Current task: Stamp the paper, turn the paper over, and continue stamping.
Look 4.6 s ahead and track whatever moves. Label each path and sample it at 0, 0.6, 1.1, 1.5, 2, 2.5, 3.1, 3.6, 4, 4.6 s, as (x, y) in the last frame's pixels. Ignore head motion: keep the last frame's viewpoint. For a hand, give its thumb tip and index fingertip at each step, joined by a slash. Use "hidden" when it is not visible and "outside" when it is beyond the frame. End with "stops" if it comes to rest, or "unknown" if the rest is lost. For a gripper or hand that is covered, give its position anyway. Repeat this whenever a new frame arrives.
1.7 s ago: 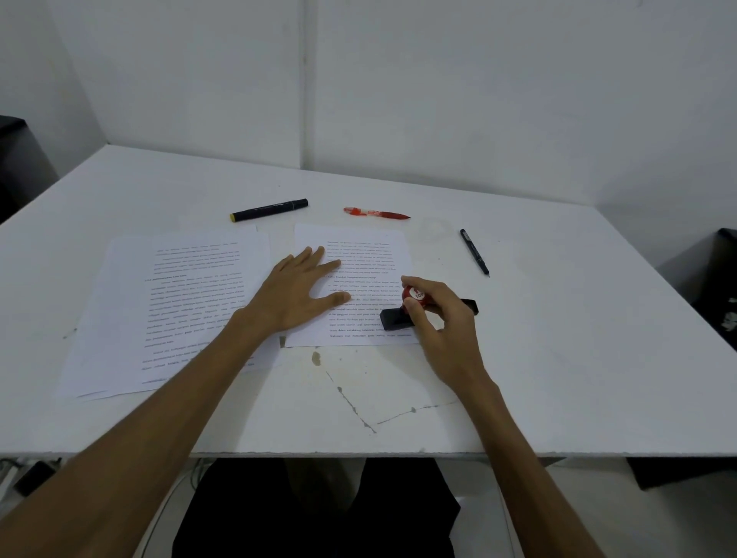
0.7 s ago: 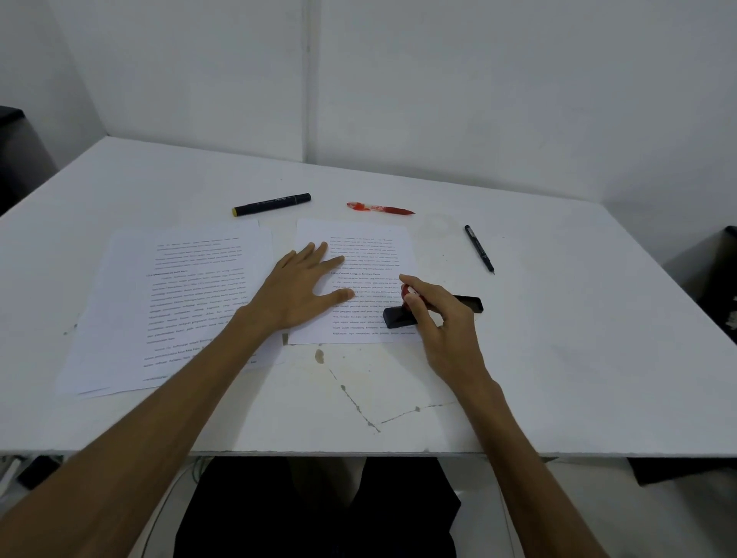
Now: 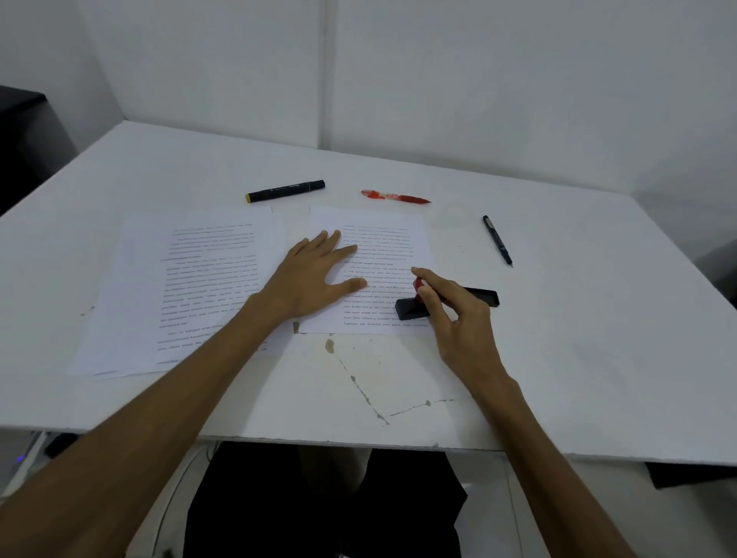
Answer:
red-handled rubber stamp: (417, 298) (434, 267) (417, 246) (417, 247) (419, 247) (431, 244) (398, 253) (388, 257) (407, 266) (432, 273)
printed paper sheet: (368, 269) (368, 269) (368, 269) (369, 275) (371, 271) (372, 257) (257, 271) (208, 287) (216, 285) (216, 285)
left hand: (361, 282)/(353, 243) (362, 283)/(354, 244) (343, 239)/(334, 222) (351, 244)/(312, 223) (348, 232)/(317, 232) (328, 192)/(311, 198) (210, 208)/(190, 212) (162, 229)/(135, 221) (236, 227)/(208, 201) (363, 280)/(351, 231)
right hand: (425, 291)/(419, 270) (435, 272)/(444, 232) (414, 251)/(425, 222) (414, 252)/(426, 223) (417, 252)/(430, 222) (426, 250)/(447, 219) (395, 258)/(414, 226) (387, 263)/(403, 230) (404, 272)/(422, 238) (431, 277)/(447, 246)

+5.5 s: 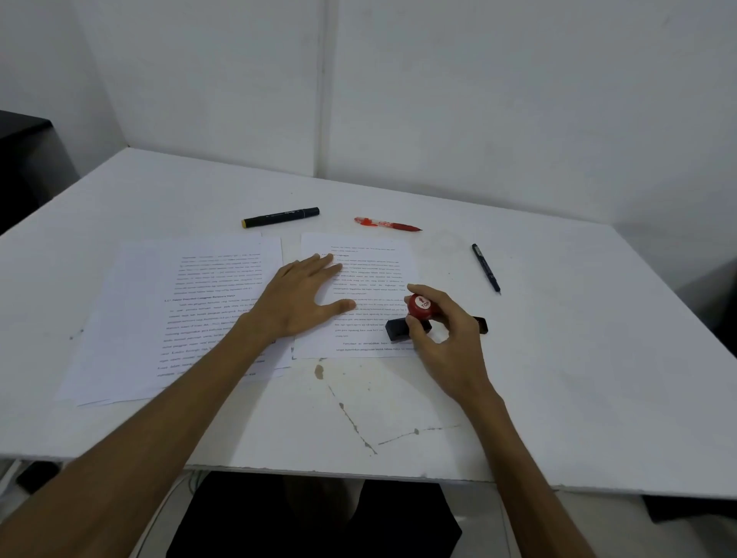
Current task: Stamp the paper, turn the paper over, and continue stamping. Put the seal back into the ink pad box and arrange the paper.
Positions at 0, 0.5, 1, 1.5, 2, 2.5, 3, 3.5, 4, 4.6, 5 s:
red-handled rubber stamp: (413, 319) (415, 319) (415, 319) (413, 322) (413, 324) (412, 324) (414, 324) (435, 289) (487, 299) (482, 308) (479, 311)
left hand: (351, 302)/(339, 260) (351, 302)/(339, 260) (350, 302)/(338, 260) (350, 302)/(338, 261) (350, 303)/(338, 260) (349, 302)/(338, 260) (349, 302)/(337, 260) (350, 302)/(337, 261) (367, 296)/(358, 263) (457, 334)/(450, 303) (454, 332)/(448, 307)
right hand: (410, 320)/(412, 288) (412, 320)/(413, 289) (407, 316)/(411, 289) (417, 321)/(417, 292) (415, 321)/(418, 294) (416, 322)/(417, 297) (415, 325)/(416, 293) (438, 295)/(453, 260) (488, 304)/(506, 272) (480, 313)/(489, 284) (478, 315)/(485, 285)

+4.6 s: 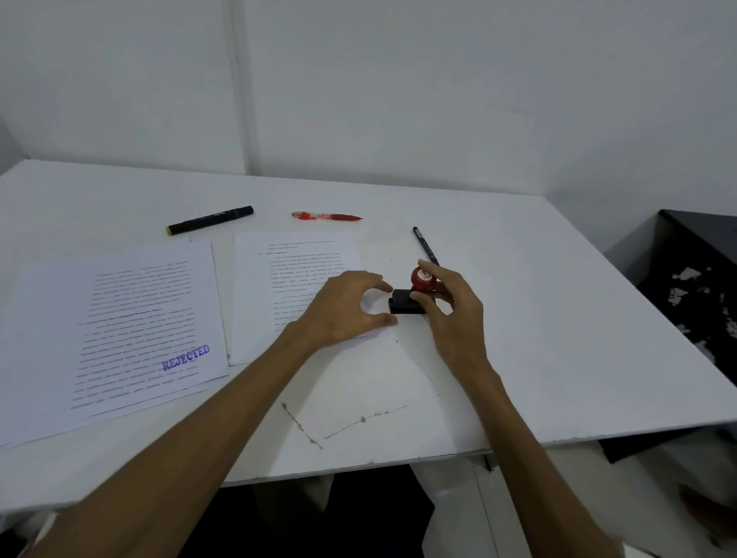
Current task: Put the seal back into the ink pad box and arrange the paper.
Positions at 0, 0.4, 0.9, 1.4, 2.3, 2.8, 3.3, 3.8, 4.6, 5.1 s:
red-handled rubber stamp: (418, 289) (416, 292) (414, 292) (415, 291) (413, 292) (413, 287) (411, 273) stops
black stamp ink pad cover: (407, 307) (407, 307) (406, 308) (405, 308) (407, 309) (407, 304) (406, 290) stops
left hand: (398, 318)/(390, 288) (395, 316)/(390, 292) (394, 313)/(389, 291) (398, 308)/(389, 292) (395, 307)/(387, 289) (393, 300)/(386, 290) (392, 286)/(386, 271) (353, 282)/(350, 262) (278, 301)/(246, 271) (283, 303)/(251, 268)
right hand: (417, 294)/(422, 264) (416, 296)/(419, 266) (413, 297)/(419, 266) (410, 306)/(425, 263) (420, 313)/(422, 292) (419, 307)/(422, 285) (418, 294)/(420, 271) (432, 315)/(447, 285) (324, 311)/(358, 280) (330, 310)/(348, 282)

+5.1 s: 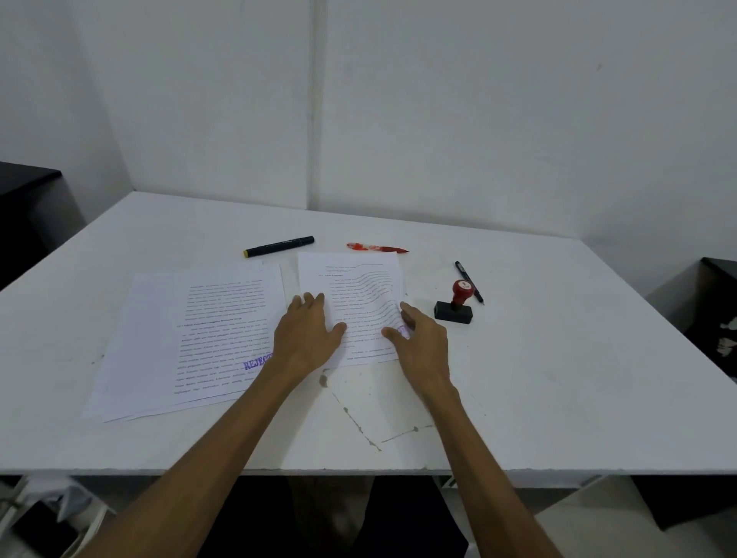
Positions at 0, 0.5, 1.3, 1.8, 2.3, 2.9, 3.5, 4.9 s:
printed paper sheet: (357, 309) (379, 300) (329, 290) (228, 319) (215, 334) (208, 337) (208, 338) (288, 304)
stack of printed papers: (127, 347) (127, 347) (127, 347) (127, 347) (127, 347) (218, 345) (219, 345) (294, 309)
left hand: (344, 320)/(317, 289) (347, 296)/(303, 274) (282, 281)/(282, 276) (179, 302)/(163, 302) (168, 319)/(119, 308) (166, 326)/(126, 303) (168, 328)/(127, 307) (241, 294)/(233, 291)
right hand: (385, 329)/(401, 306) (425, 309)/(434, 297) (385, 290)/(397, 283) (285, 315)/(299, 307) (266, 322)/(301, 308) (261, 329)/(288, 318) (254, 333)/(283, 319) (331, 302)/(331, 295)

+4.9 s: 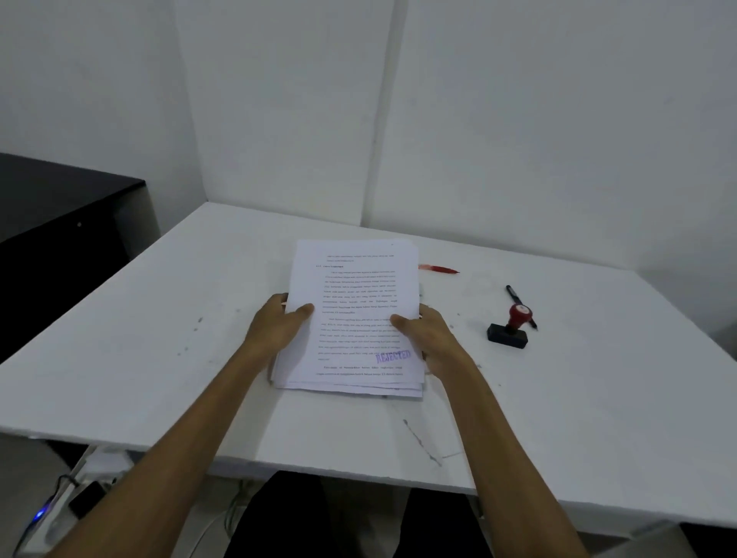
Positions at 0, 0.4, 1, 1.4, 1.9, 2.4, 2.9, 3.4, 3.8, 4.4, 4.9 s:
printed paper sheet: (352, 315) (410, 289) (430, 272) (436, 273) (437, 273) (440, 275) (443, 277) (439, 280) (444, 281) (430, 288) (420, 316)
stack of printed papers: (350, 321) (415, 290) (438, 270) (444, 271) (446, 271) (451, 273) (453, 275) (448, 280) (452, 280) (437, 287) (425, 315)
left hand: (308, 303)/(298, 299) (360, 280)/(364, 263) (386, 271)/(377, 252) (394, 266)/(382, 248) (394, 259)/(373, 235) (399, 250)/(380, 232) (401, 249)/(386, 233) (393, 276)/(382, 258) (390, 280)/(390, 266) (377, 275)/(380, 277) (373, 301)/(366, 304)
right hand: (391, 316)/(391, 309) (448, 293)/(451, 282) (472, 276)/(482, 271) (476, 280)/(491, 270) (481, 280)/(493, 270) (493, 269)/(510, 259) (493, 265)/(509, 258) (486, 292)/(492, 285) (484, 297)/(492, 287) (476, 297)/(476, 290) (464, 316)/(466, 318)

